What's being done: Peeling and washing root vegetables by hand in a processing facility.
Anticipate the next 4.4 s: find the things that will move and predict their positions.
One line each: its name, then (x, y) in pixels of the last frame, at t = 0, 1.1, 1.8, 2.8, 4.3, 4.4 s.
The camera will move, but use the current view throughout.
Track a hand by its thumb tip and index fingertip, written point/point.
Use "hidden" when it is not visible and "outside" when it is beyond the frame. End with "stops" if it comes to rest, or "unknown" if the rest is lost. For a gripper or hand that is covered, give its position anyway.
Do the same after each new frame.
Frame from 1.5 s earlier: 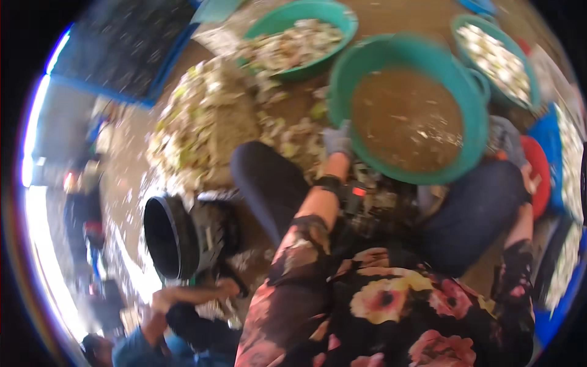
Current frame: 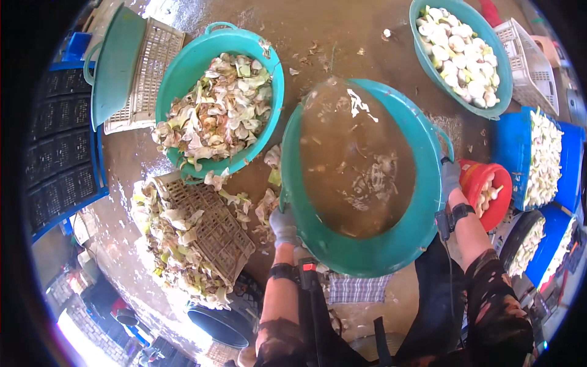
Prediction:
large dark green basin: (361, 179) (486, 143) outside hidden (56, 176) (56, 182)
left hand: (289, 202)/(288, 208) (335, 231)/(323, 227) outside unknown
right hand: (441, 152)/(440, 160) (555, 109)/(549, 109) unknown

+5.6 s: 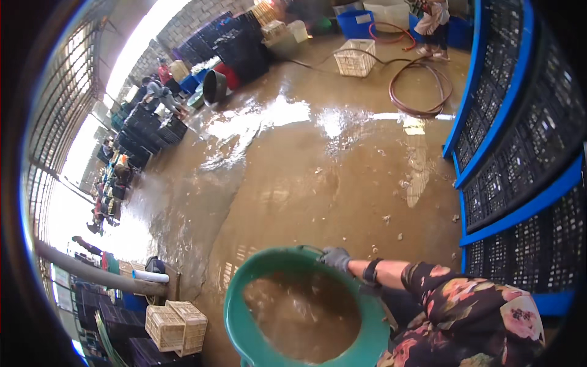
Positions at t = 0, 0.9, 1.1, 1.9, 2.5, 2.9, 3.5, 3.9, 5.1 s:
large dark green basin: (305, 312) (293, 108) (300, 97) (307, 65) (307, 63) (308, 50) (308, 43) (302, 46) (245, 114)
left hand: outside/(248, 366) (248, 121)/(249, 124) (257, 105)/(258, 109) (282, 62)/(281, 67) (295, 57)/(296, 59) (289, 53)/(289, 54) (300, 43)/(302, 44) (299, 51)/(302, 53) (303, 76)/(305, 81)
right hand: (318, 262)/(322, 261) (336, 82)/(339, 86) (344, 74)/(348, 77) (350, 57)/(351, 60) (344, 55)/(344, 58) (332, 41)/(333, 44) (330, 36)/(330, 38) (328, 33)/(331, 35) (201, 122)/(201, 125)

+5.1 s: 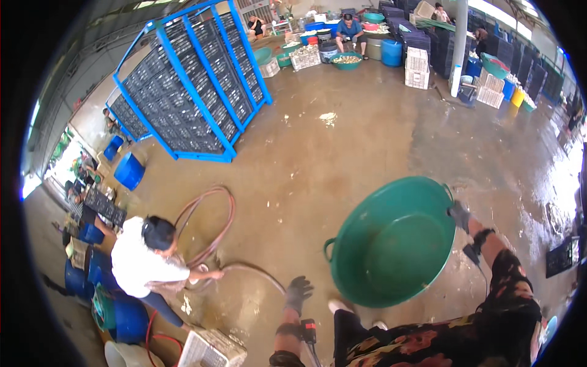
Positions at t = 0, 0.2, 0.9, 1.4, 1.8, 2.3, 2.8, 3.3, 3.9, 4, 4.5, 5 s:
large dark green basin: (393, 242) (414, 208) (399, 147) (366, 80) (343, 55) (304, 40) (288, 36) (303, 40) (301, 37) (295, 36) (261, 42) (257, 36)
left hand: (309, 289)/(309, 281) (304, 242)/(305, 240) (287, 62)/(287, 59) (281, 50)/(281, 47) (286, 42)/(285, 41) (290, 59)/(292, 62) (277, 52)/(277, 53) (294, 44)/(295, 45) (267, 65)/(269, 67) (268, 65)/(270, 66) (263, 67)/(267, 68) (264, 66)/(267, 68)
right hand: (446, 212)/(447, 212) (455, 202)/(455, 207) (438, 143)/(443, 148) (394, 78)/(395, 79) (359, 50)/(359, 51) (315, 35)/(315, 35) (300, 39)/(302, 39) (313, 39)/(315, 40) (306, 28)/(308, 28) (301, 27)/(303, 27) (274, 38)/(274, 37) (261, 44)/(261, 44)

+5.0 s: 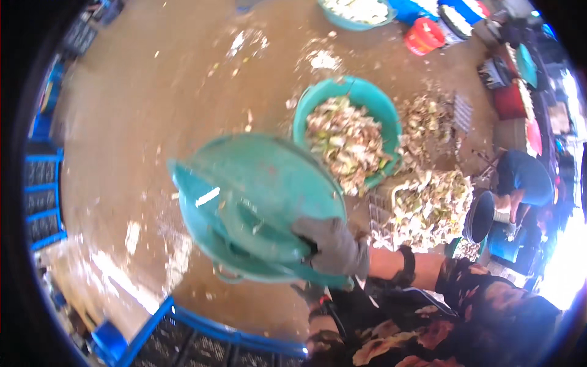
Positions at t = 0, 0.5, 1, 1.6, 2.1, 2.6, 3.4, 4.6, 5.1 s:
large dark green basin: (261, 204) (255, 213) (241, 199) (210, 107) (255, 33) (288, 4) outside stops
pale teal basin: (234, 255) (249, 226) (264, 204) (236, 116) (268, 39) (286, 3) outside stops
red plastic bucket: (425, 37) (425, 37) (425, 37) (425, 37) (425, 37) (425, 37) (425, 37) (454, 27) (454, 4)
small batch of peeled garlic bulbs: hidden (434, 32) (434, 32) (434, 32) (434, 32) (434, 32) (434, 32) (456, 24) outside
left hand: (288, 285)/(298, 272) (291, 278)/(297, 273) (259, 278)/(263, 278) (236, 162)/(239, 164) (245, 41)/(245, 45) (310, 22)/(311, 26) (416, 40)/(417, 37) (457, 31)/(452, 32) outside
right hand: (299, 256)/(293, 232) (340, 190)/(343, 166) unknown

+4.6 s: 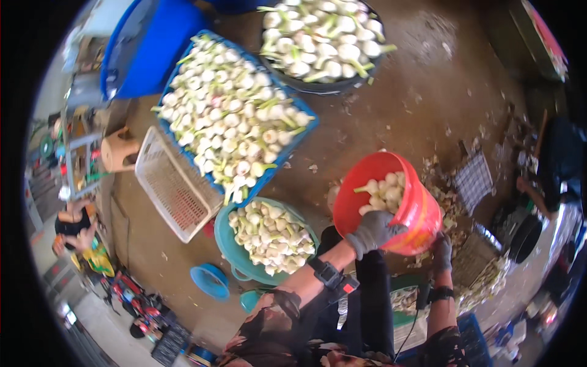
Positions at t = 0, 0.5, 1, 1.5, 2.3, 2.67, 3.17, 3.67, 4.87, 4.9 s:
red plastic bucket: (387, 204) (312, 144) (235, 118) (239, 123) (236, 94) (245, 112) (338, 134) (406, 115) (387, 63) (389, 64)
small batch of peeled garlic bulbs: (383, 193) (255, 151) (160, 125) hidden hidden hidden hidden hidden hidden hidden
folding stool with plaid seat: (473, 182) (473, 182) (473, 182) (473, 182) (473, 182) (473, 182) (473, 182) (473, 182) (478, 189) (480, 196)
left hand: (404, 228)/(395, 222) (247, 149)/(248, 167) (200, 144)/(209, 147) (203, 147)/(212, 144) (180, 125)/(194, 117) (166, 150)/(180, 141) (261, 97)/(264, 107) (451, 119)/(450, 112) (421, 108)/(424, 104) (422, 108)/(425, 104)
right hand: (437, 232)/(435, 231) (401, 176)/(407, 172) (234, 116)/(231, 96) (216, 122)/(209, 108) (191, 99)/(190, 87) (136, 144)/(135, 120) (405, 237)/(416, 229) (433, 275)/(432, 272) (468, 195)/(467, 192) (470, 202)/(469, 199)

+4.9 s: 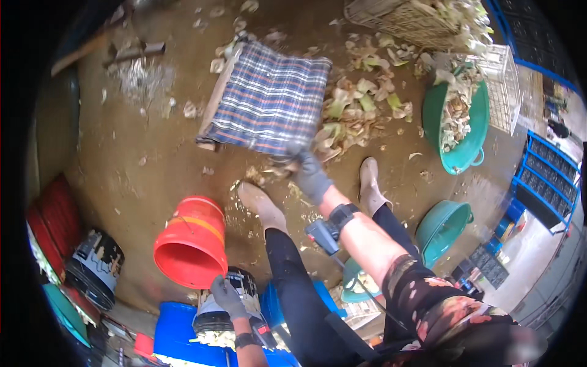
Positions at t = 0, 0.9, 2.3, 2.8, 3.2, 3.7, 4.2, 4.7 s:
red plastic bucket: (192, 243) (213, 253) (172, 251) stops
folding stool with plaid seat: (268, 99) (428, 211) hidden hidden hidden hidden hidden hidden
large black bucket: outside outside outside outside (238, 40) (113, 176) (123, 146) (123, 146)
small paring knife: hidden hidden outside outside (348, 29) (143, 64) hidden hidden
left hand: (227, 281)/(220, 277) (304, 239)/(298, 233) (175, 199)/(181, 202) (304, 97)/(301, 101) (265, 154)/(268, 158) (162, 215)/(167, 202) (216, 48)/(231, 52) unknown
right hand: (291, 149)/(286, 146) (408, 204)/(403, 203) outside outside (357, 46)/(355, 37) (138, 87)/(153, 77) outside outside

